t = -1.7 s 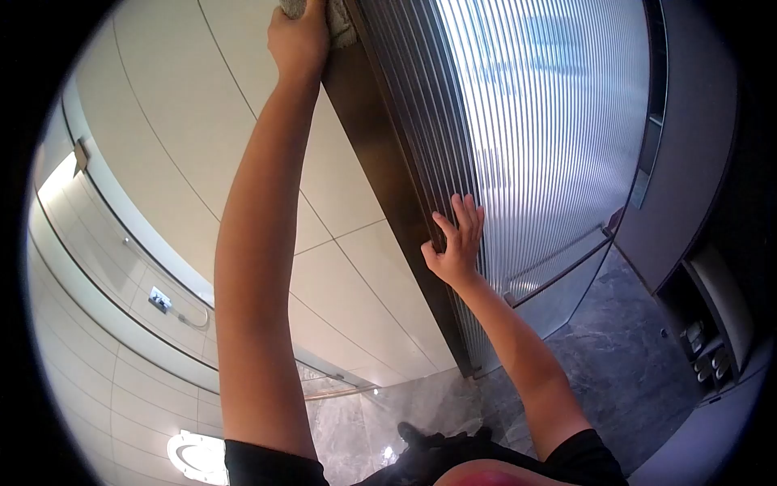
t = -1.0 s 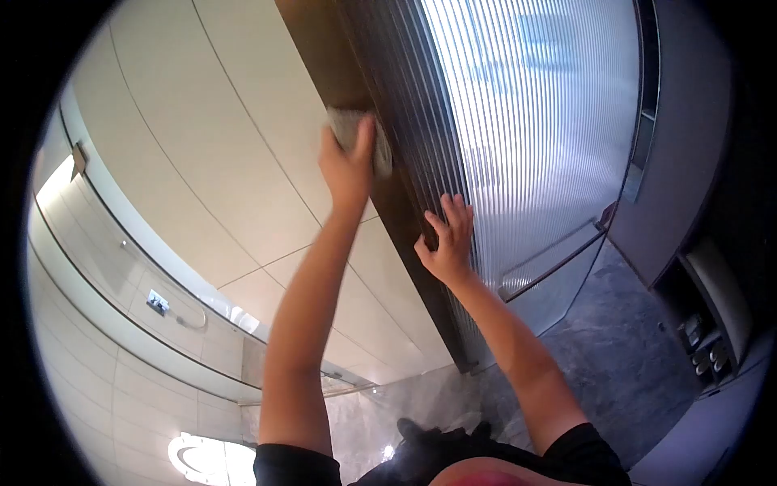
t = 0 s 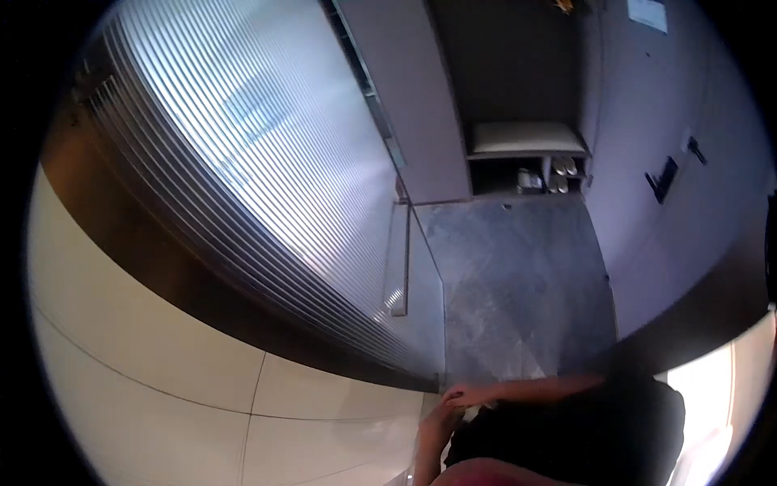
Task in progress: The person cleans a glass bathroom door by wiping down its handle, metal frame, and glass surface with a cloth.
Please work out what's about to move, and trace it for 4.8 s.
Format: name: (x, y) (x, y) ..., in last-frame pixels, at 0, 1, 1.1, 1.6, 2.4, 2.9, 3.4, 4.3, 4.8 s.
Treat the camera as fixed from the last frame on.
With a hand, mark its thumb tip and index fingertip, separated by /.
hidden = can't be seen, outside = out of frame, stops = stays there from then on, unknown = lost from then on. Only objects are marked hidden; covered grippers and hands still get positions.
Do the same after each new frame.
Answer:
grey cleaning cloth: (422, 411) (459, 418) (466, 407) (503, 289) (484, 255) (456, 253) (447, 253) (423, 241) (430, 250)
left hand: (466, 413)/(460, 407) (426, 417)/(433, 419) (427, 412)/(435, 413) (499, 329)/(486, 317) (493, 266)/(477, 260) (444, 256)/(443, 254) (443, 257)/(428, 256) (435, 259)/(420, 253) (432, 246)/(424, 253)
right hand: (445, 405)/(440, 404) (459, 415)/(456, 415) (470, 405)/(465, 403) (514, 290)/(502, 289) (502, 248)/(493, 243) (467, 245)/(464, 247) (450, 241)/(448, 241) (427, 232)/(421, 228) (482, 124)/(482, 119)

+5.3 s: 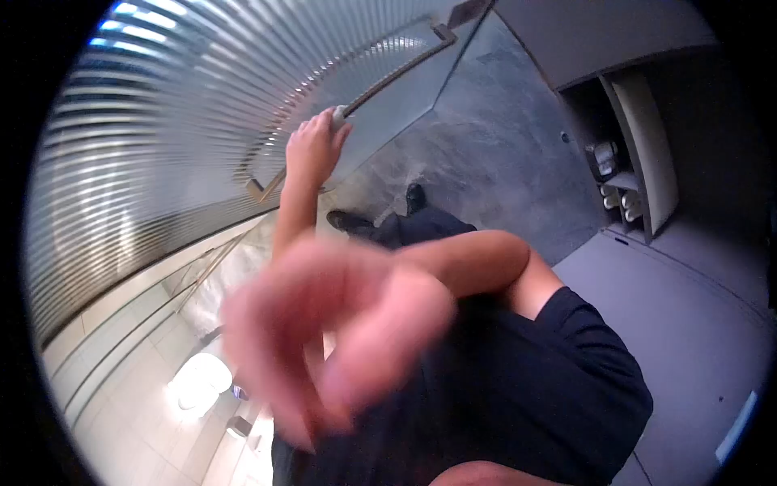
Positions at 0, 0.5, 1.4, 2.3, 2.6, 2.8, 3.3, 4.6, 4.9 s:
grey cleaning cloth: (339, 117) (305, 139) (419, 59) (424, 52) (305, 144) (341, 110) (342, 112) (406, 70) (400, 76)
left hand: (348, 126)/(332, 112) (301, 165)/(289, 151) (291, 169)/(288, 159) (293, 165)/(291, 155) (290, 169)/(288, 161) (293, 165)/(288, 158) (306, 170)/(294, 160) (301, 175)/(291, 161) (305, 183)/(292, 167)
right hand: (343, 404)/(277, 397) (319, 179)/(289, 146) (410, 74)/(411, 54) (412, 70)/(416, 50) (316, 169)/(294, 147) (355, 131)/(335, 110) (343, 143)/(332, 116) (413, 93)/(401, 68) (394, 94)/(392, 75)

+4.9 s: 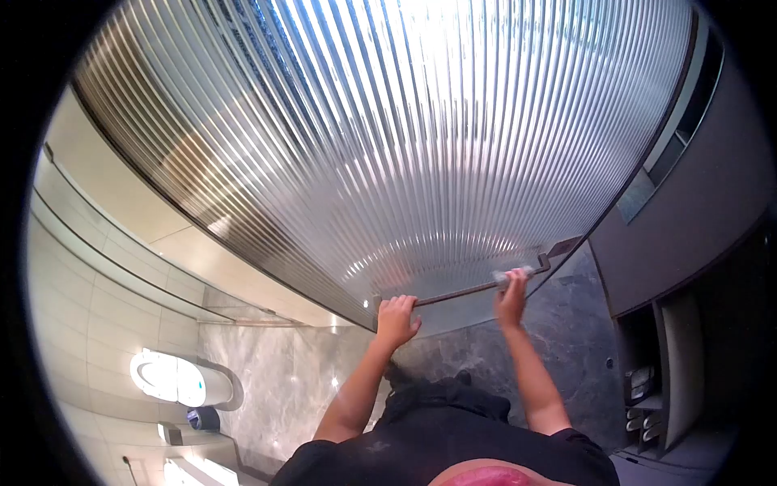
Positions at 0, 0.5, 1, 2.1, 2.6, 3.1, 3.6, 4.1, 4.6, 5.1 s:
grey cleaning cloth: (512, 277) (454, 293) (488, 281) (529, 268) (531, 268) (531, 269) (530, 268) (532, 269) (483, 283) (453, 289)
left hand: (417, 317)/(415, 301) (415, 318)/(420, 294) (412, 319)/(417, 297) (413, 318)/(417, 298) (413, 319)/(417, 299) (414, 317)/(417, 298) (415, 317)/(419, 298) (416, 316)/(420, 297) (418, 315)/(420, 290) (437, 304)/(432, 290)
right hand: (503, 288)/(508, 274) (456, 310)/(453, 289) (475, 291)/(484, 278) (516, 276)/(528, 261) (519, 278)/(529, 267) (520, 280)/(529, 266) (520, 279)/(530, 266) (523, 278)/(530, 266) (473, 297)/(478, 281) (446, 319)/(438, 295)

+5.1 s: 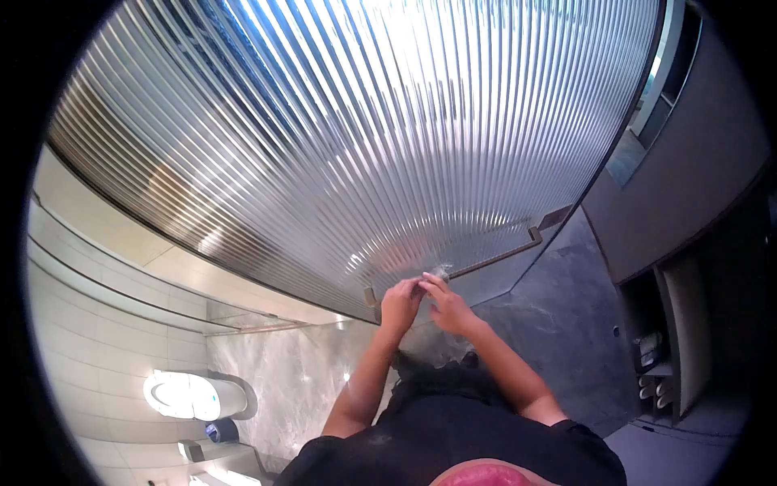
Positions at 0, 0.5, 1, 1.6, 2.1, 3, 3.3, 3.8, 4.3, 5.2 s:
grey cleaning cloth: (437, 277) (427, 285) (420, 287) (517, 248) (434, 281) (505, 254) (421, 285) (421, 286) (423, 284) (460, 270)
left hand: (423, 294)/(417, 280) (417, 292)/(408, 286) (412, 297)/(404, 289) (412, 296)/(403, 290) (422, 299)/(417, 279) (422, 300)/(409, 284) (415, 297)/(405, 285) (407, 293)/(404, 285) (407, 296)/(401, 291) (408, 298)/(400, 283)
right hand: (434, 308)/(422, 285) (428, 315)/(421, 288) (417, 303)/(412, 284) (514, 262)/(517, 244) (435, 289)/(435, 274) (500, 261)/(507, 247) (414, 301)/(417, 274) (408, 310)/(406, 278) (412, 298)/(412, 283) (444, 276)/(450, 270)

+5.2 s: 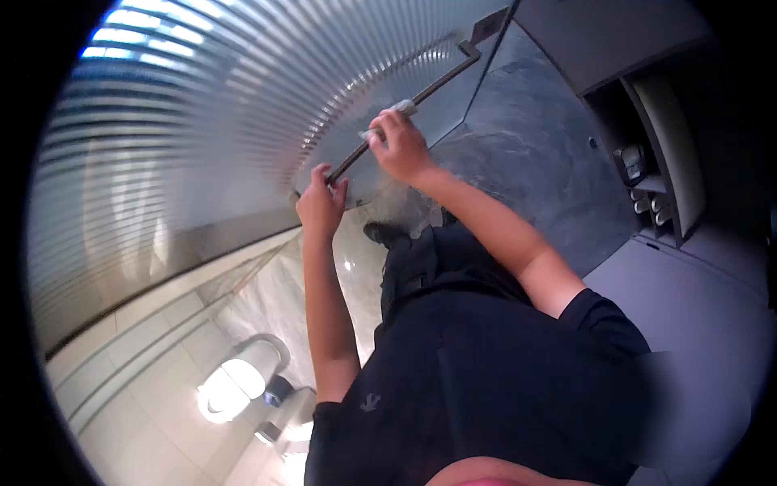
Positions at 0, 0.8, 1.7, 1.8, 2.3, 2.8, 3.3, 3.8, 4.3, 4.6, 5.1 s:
grey cleaning cloth: (388, 120) (450, 71) (414, 141) (443, 70) hidden hidden (47, 297) hidden hidden hidden hidden
left hand: (343, 181)/(326, 168) (345, 184)/(334, 170) (221, 243)/(210, 242) (157, 297)/(150, 301) (82, 349)/(87, 318) (77, 346)/(88, 315) (77, 341)/(82, 309) (75, 351)/(78, 319) (75, 346)/(82, 317) (74, 344)/(81, 313) (73, 336)/(78, 305)
right hand: (371, 136)/(376, 127) (431, 79)/(437, 77) (431, 129)/(417, 118) (469, 63)/(456, 49) unknown

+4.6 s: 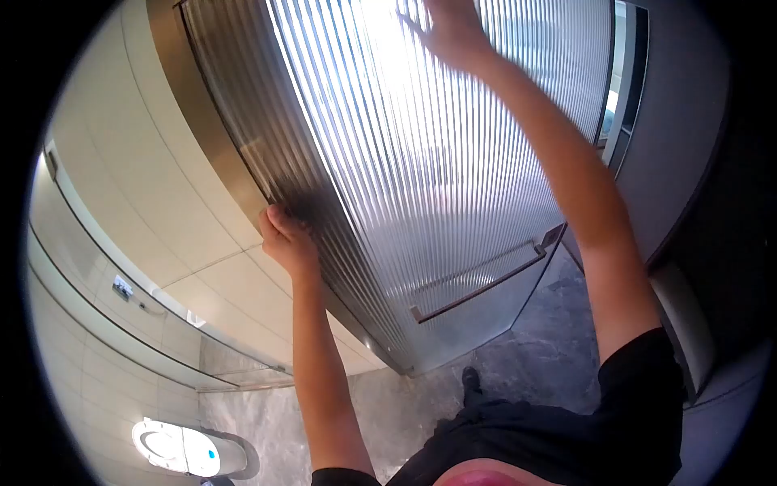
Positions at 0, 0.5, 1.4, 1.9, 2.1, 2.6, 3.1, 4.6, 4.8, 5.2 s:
grey cleaning cloth: (322, 54) (368, 23) hidden hidden hidden (473, 165) (517, 89) hidden hidden (354, 250)
right hand: (400, 4)/outside (390, 65)/(374, 24) unknown

